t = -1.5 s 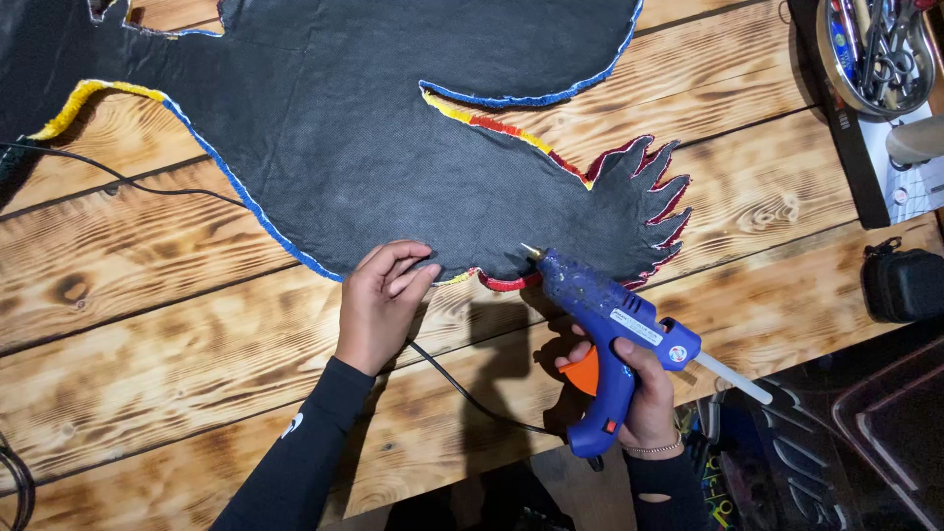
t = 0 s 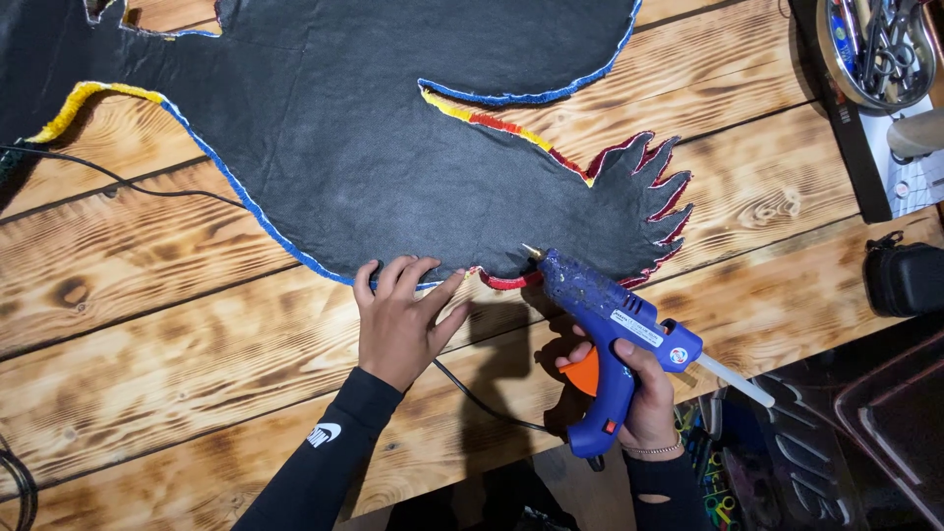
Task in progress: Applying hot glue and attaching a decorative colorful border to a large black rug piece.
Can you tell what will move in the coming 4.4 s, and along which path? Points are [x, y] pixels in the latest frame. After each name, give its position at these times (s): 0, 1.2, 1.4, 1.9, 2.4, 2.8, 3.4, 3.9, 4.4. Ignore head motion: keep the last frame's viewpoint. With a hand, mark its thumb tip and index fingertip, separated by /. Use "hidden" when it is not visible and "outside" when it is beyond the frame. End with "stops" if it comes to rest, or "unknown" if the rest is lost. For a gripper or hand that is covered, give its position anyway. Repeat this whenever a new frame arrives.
left hand: [466, 309]/[459, 276] [464, 316]/[460, 278] [465, 317]/[460, 278] [467, 333]/[463, 297] [449, 296]/[429, 276] [438, 280]/[409, 258] [451, 289]/[446, 284] [466, 277]/[461, 272] [459, 298]/[446, 281]

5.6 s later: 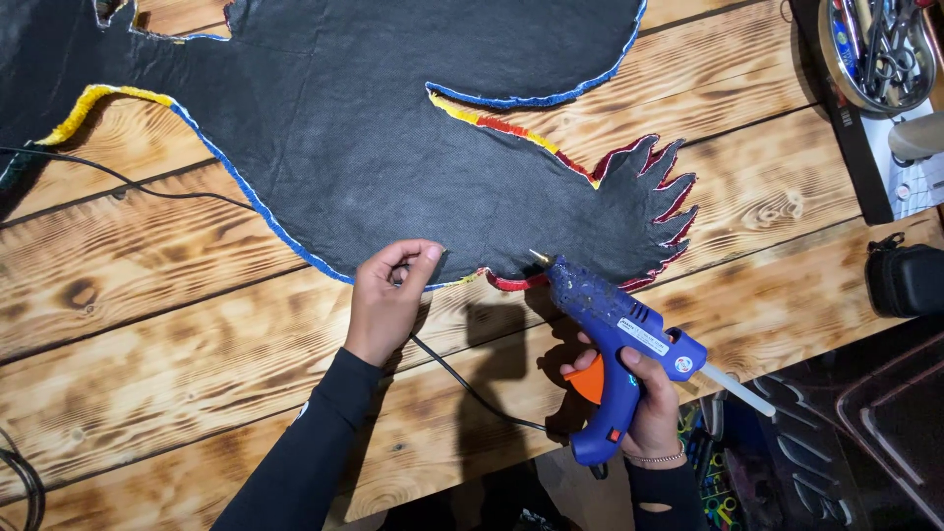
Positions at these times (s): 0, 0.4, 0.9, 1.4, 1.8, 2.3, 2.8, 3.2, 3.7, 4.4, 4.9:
blue hot glue gun: [618, 333] [616, 335] [619, 336] [617, 339] [616, 340] [624, 344] stops
left hand: [436, 253]/[440, 249] [481, 284]/[475, 268] [468, 284]/[462, 281] [425, 265]/[435, 262] [491, 271]/[486, 262] [475, 256]/[475, 257] [499, 259]/[496, 251] [503, 253]/[496, 254] [488, 240]/[487, 240] [483, 242]/[489, 249] [469, 223]/[461, 218]
right hand: [630, 350]/[589, 330] [627, 351]/[585, 333] [631, 355]/[589, 334] [628, 357]/[589, 336] [628, 358]/[589, 335] [637, 361]/[596, 339] stops

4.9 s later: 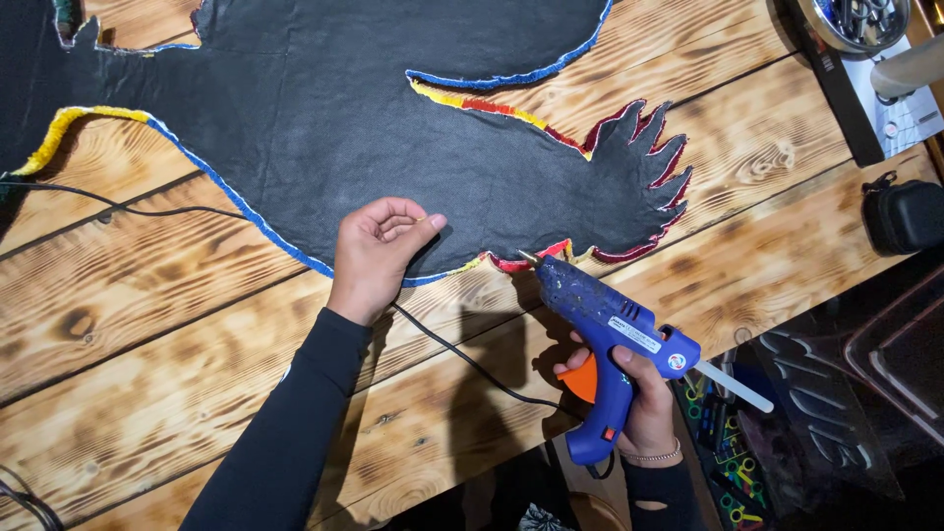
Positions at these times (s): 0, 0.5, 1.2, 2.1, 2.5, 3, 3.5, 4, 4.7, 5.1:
blue hot glue gun: [611, 333] [583, 329] [607, 316] [617, 292] [610, 286] [603, 284] [602, 286] [596, 288] [593, 290] [601, 290]
left hand: [437, 223]/[428, 218] [456, 239]/[453, 239] [493, 254]/[479, 253] [466, 250]/[467, 240] [469, 259]/[466, 248] [471, 262]/[470, 252] [472, 263]/[473, 251] [472, 261]/[475, 252] [472, 259]/[485, 249] [473, 259]/[490, 249]
right hand: [620, 350]/[583, 327] [587, 347]/[556, 336] [612, 333]/[583, 319] [621, 300]/[592, 298] [611, 295]/[584, 300] [603, 297]/[577, 304] [606, 297]/[581, 304] [599, 299]/[582, 314] [596, 301]/[583, 315] [605, 302]/[588, 315]

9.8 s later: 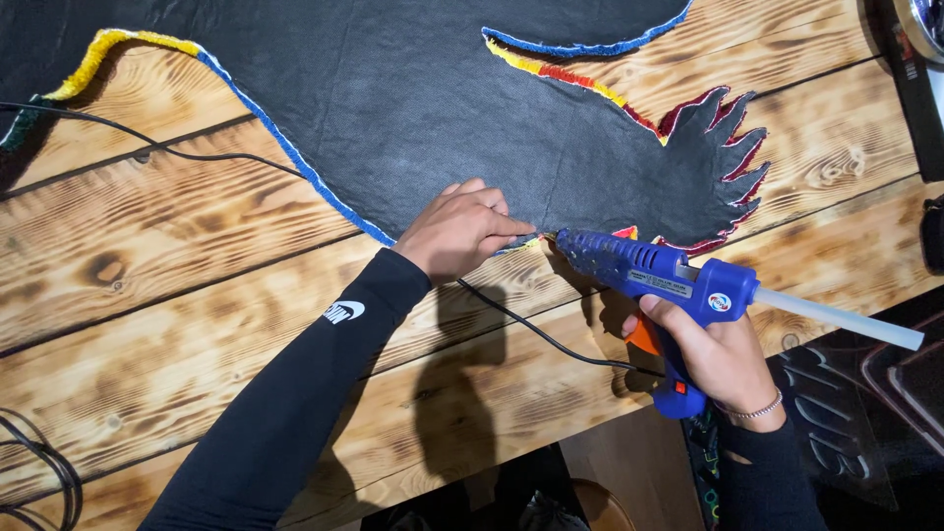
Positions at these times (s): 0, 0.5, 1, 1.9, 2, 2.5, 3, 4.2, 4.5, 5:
right hand: [648, 301]/[641, 298] [650, 302]/[638, 297] [647, 304]/[634, 303] [647, 306]/[633, 305] [651, 307]/[636, 304] [654, 306]/[640, 305] [638, 308]/[628, 308] stops

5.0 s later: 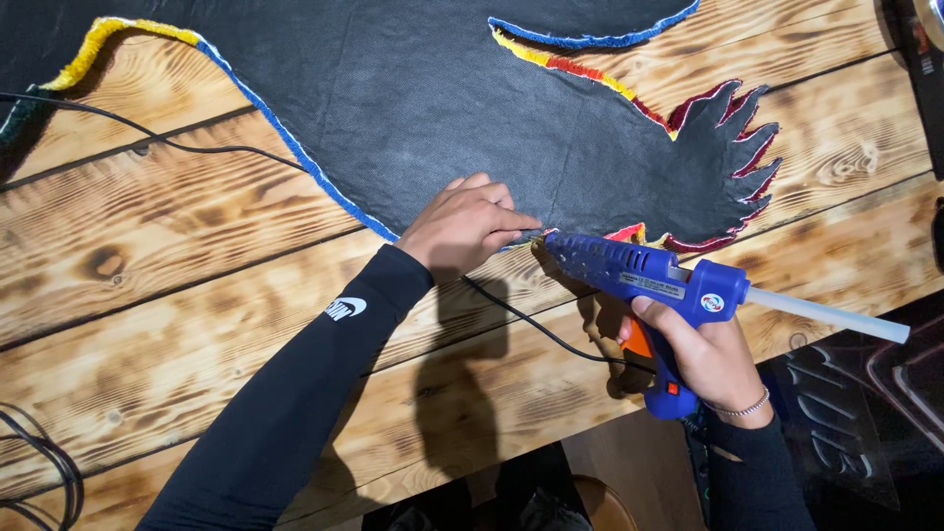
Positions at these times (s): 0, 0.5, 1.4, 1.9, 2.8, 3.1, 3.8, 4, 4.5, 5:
blue hot glue gun: [642, 288] [644, 285] [654, 288] [652, 286] [661, 283] [663, 286] [740, 307] [746, 299] [713, 292] [538, 304]
left hand: [522, 233]/[537, 225] [522, 233]/[535, 223] [520, 233]/[535, 222] [521, 233]/[535, 223] [521, 233]/[535, 223] [522, 232]/[535, 223] [505, 201]/[516, 178] [487, 179]/[493, 161] [400, 193]/[398, 182] [391, 288]/[388, 287]
right hand: [642, 303]/[632, 310] [643, 301]/[633, 308] [655, 305]/[643, 310] [653, 302]/[641, 305] [663, 301]/[647, 302] [665, 304]/[650, 297] [756, 326]/[710, 288] [771, 323]/[704, 298] [750, 302]/[683, 295] [566, 308]/[506, 307]

